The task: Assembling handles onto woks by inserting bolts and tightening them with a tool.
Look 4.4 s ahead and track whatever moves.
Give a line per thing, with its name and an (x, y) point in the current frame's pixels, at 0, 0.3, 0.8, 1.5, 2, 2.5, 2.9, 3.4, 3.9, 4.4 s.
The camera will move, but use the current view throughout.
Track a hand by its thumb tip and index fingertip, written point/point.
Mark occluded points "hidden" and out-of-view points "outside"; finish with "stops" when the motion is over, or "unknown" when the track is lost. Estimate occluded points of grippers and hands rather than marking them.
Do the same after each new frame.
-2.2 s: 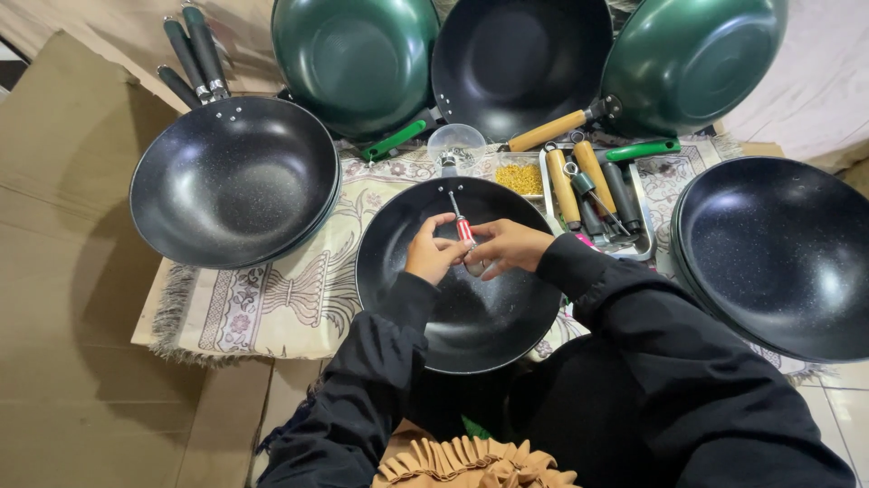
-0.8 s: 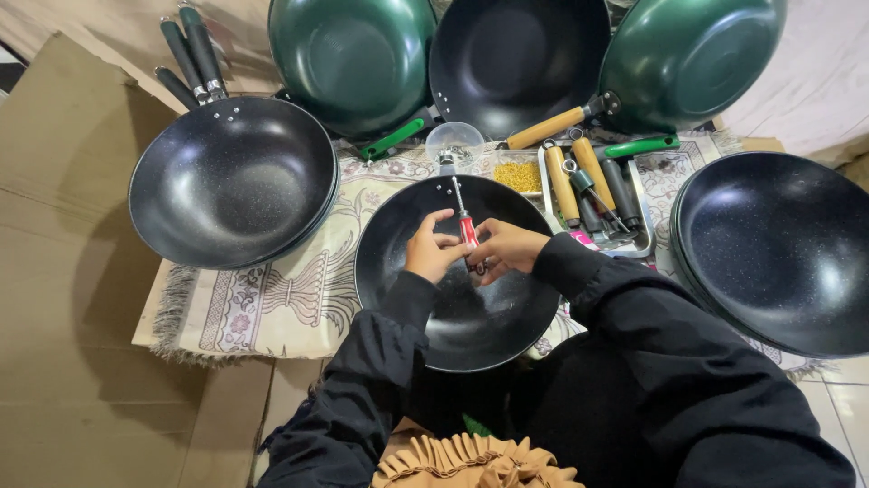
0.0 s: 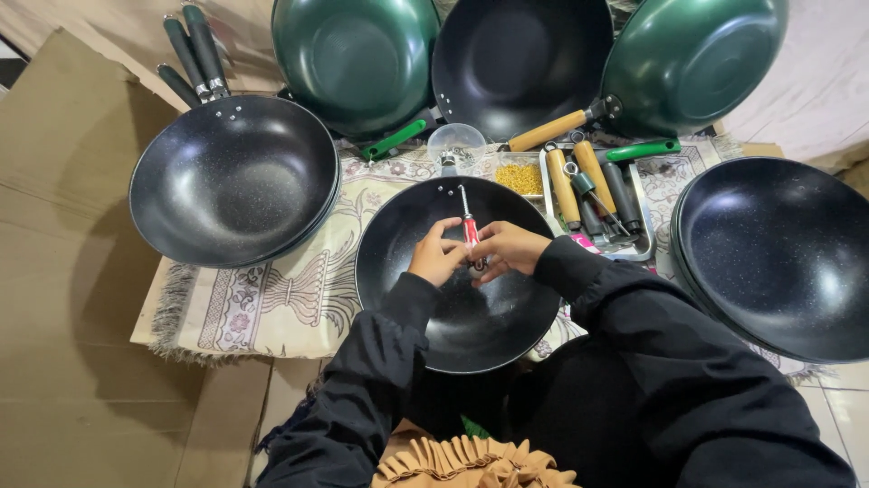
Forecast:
left hand: (468, 248)/(460, 223) (470, 248)/(460, 223) (467, 246)/(458, 225) (466, 248)/(462, 222) (462, 253)/(460, 220) (480, 260)/(460, 218) (484, 262)/(462, 218) (482, 258)/(458, 221) stops
right hand: (467, 256)/(477, 241) (467, 259)/(475, 245) (467, 257)/(474, 243) (468, 257)/(473, 245) (467, 250)/(476, 246) (466, 246)/(477, 243) stops

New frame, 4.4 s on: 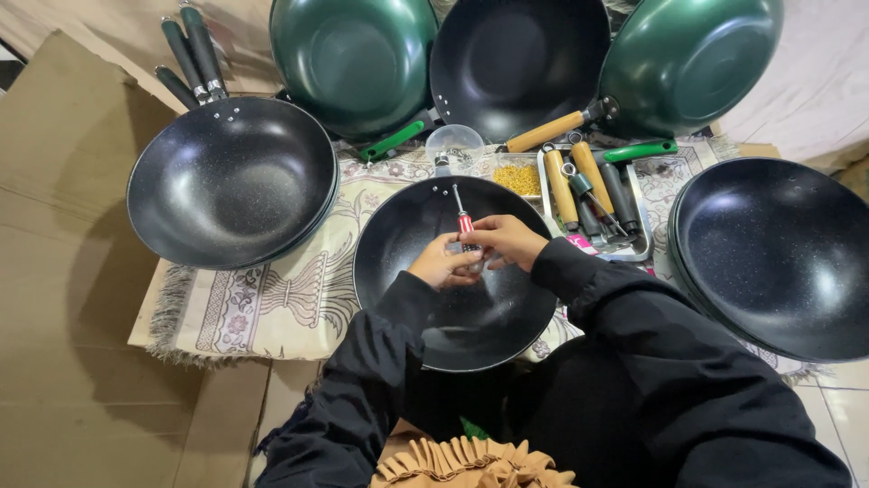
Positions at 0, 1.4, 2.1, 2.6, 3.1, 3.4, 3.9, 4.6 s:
left hand: (480, 253)/(464, 235) (482, 250)/(462, 230) (479, 249)/(459, 230) (478, 248)/(457, 225) (479, 246)/(455, 218) (480, 244)/(457, 217) (478, 246)/(454, 217) (483, 252)/(472, 239)

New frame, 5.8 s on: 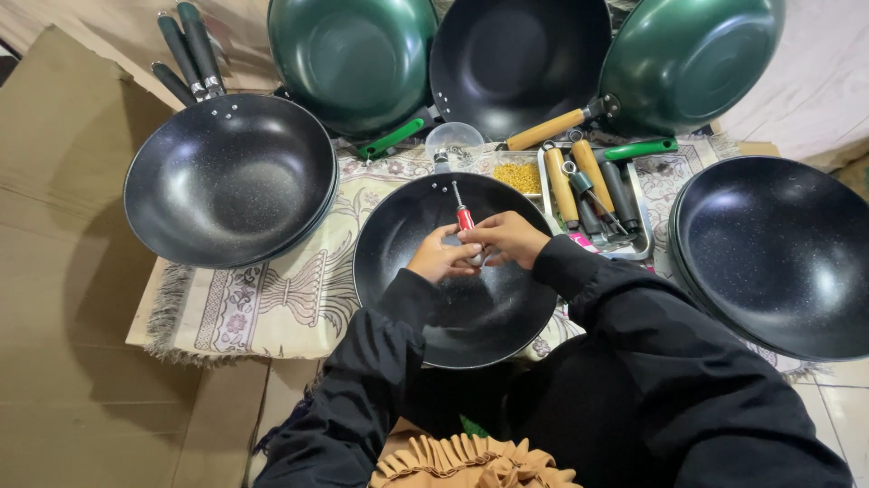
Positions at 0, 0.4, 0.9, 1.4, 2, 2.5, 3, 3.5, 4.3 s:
red and white screwdriver: (466, 224) (464, 223) (465, 225) (466, 224) (466, 226) (471, 220) (574, 168) (623, 163) hidden
left hand: (478, 247)/(459, 227) (477, 245)/(455, 222) (480, 248)/(454, 222) (478, 249)/(454, 221) (480, 249)/(456, 223) (484, 252)/(458, 216) (551, 224)/(535, 184) (562, 226)/(564, 201) (561, 265)/(558, 202)
right hand: (462, 235)/(470, 240) (461, 237)/(467, 235) (460, 240)/(469, 231) (461, 239)/(471, 226) (463, 239)/(472, 228) (475, 244)/(472, 224) (538, 203)/(547, 184) (574, 200)/(583, 204) (571, 198)/(583, 185)

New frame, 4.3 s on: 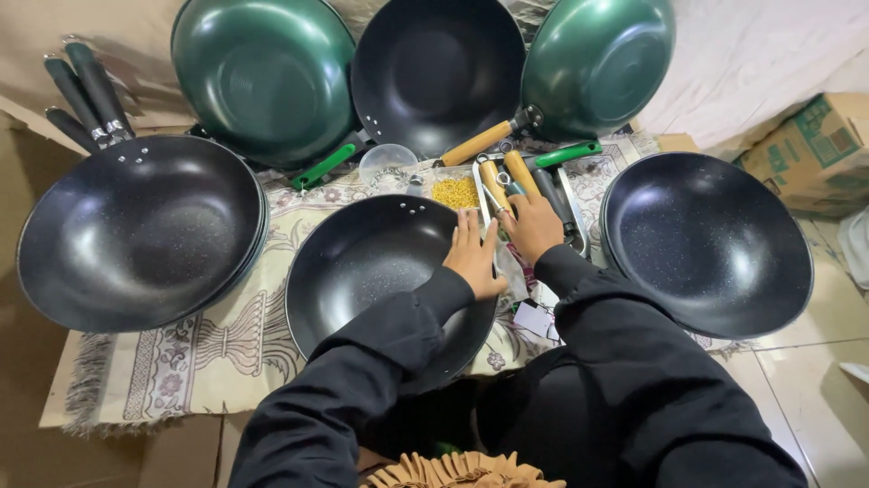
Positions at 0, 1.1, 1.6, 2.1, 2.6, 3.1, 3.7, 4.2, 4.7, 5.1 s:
black tubular wok handle: (554, 199) (554, 199) (554, 199) (544, 208) (511, 210) (536, 154) (485, 201) (486, 213) (455, 190) (449, 192)
left hand: (502, 281)/(491, 220) (477, 239)/(468, 208) (479, 262)/(481, 228) (492, 208)/(494, 197) (523, 185)/(505, 183) (507, 189)/(499, 169) (499, 212)/(494, 179) (494, 216)/(494, 191) (460, 192)/(443, 166) (427, 182)/(411, 175)
right hand: (504, 214)/(514, 200) (496, 210)/(491, 198) (492, 223)/(495, 215) (527, 189)/(529, 181) (504, 212)/(514, 191) (530, 176)/(539, 159) (487, 214)/(477, 185) (478, 209)/(477, 189) (471, 220)/(472, 189) (465, 208)/(470, 177)

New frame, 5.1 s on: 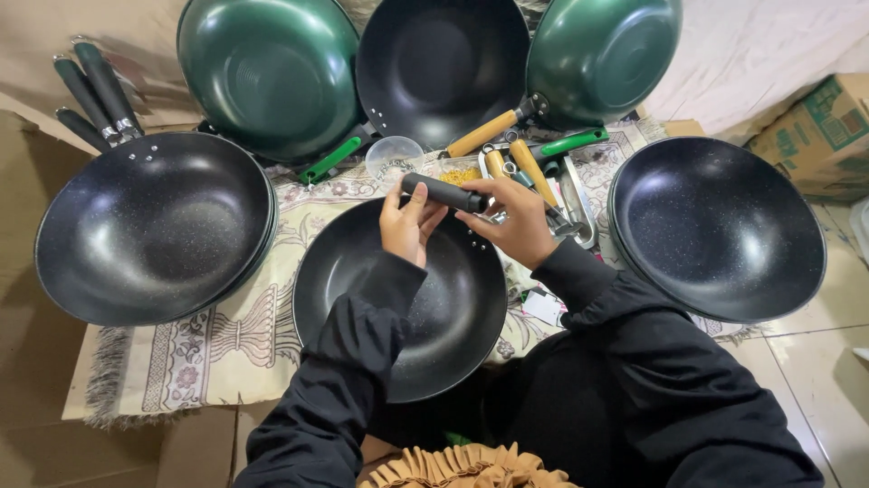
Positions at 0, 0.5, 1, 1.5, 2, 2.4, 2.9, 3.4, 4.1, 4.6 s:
black wok with metal bracket: (401, 300) (401, 300) (401, 300) (401, 300) (396, 299) (389, 309) (383, 312) stops
black tubular wok handle: (444, 192) (454, 202) (445, 202) (469, 195) (523, 168) (530, 173) (529, 182) (529, 186) (522, 193) (524, 193)
left hand: (420, 183)/(405, 176) (430, 190)/(433, 190) (423, 188)/(413, 182) (472, 204)/(434, 161) (504, 245)/(494, 211) (500, 247)/(488, 221) (489, 237)/(476, 218) stops
right hand: (459, 211)/(463, 179) (455, 219)/(460, 186) (455, 221)/(459, 193) (463, 229)/(469, 195) (506, 178)/(529, 154) (521, 173)/(574, 132) (528, 179)/(569, 151) (528, 185)/(569, 158) (522, 193)/(559, 163) (520, 193)/(558, 165)

